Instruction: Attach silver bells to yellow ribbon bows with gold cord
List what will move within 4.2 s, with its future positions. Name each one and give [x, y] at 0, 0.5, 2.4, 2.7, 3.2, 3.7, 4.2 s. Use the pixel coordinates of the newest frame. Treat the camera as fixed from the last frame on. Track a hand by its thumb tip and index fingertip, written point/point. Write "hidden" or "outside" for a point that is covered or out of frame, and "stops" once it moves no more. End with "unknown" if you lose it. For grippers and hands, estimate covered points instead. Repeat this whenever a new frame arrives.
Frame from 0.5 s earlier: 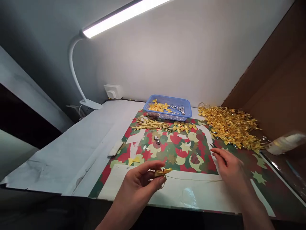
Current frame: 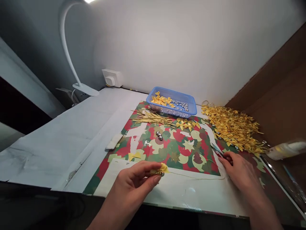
yellow ribbon bow with bell and gold cord: [161, 169] [164, 180] [170, 181] [171, 183] [172, 184] [166, 181] [169, 177]
dark-handled thread snips: [222, 155] [206, 178] [185, 197] [184, 196] [180, 192] [220, 162] [238, 178]
left hand: [162, 176]/[164, 169] [167, 186]/[165, 174] [169, 189]/[172, 185] [170, 192]/[173, 185] [173, 192]/[174, 190] [167, 186]/[165, 183] [173, 179]/[170, 178]
right hand: [222, 155]/[223, 157] [193, 181]/[192, 170] [192, 208]/[183, 191] [191, 206]/[184, 188] [187, 200]/[180, 189] [218, 170]/[218, 160] [188, 194]/[183, 190]

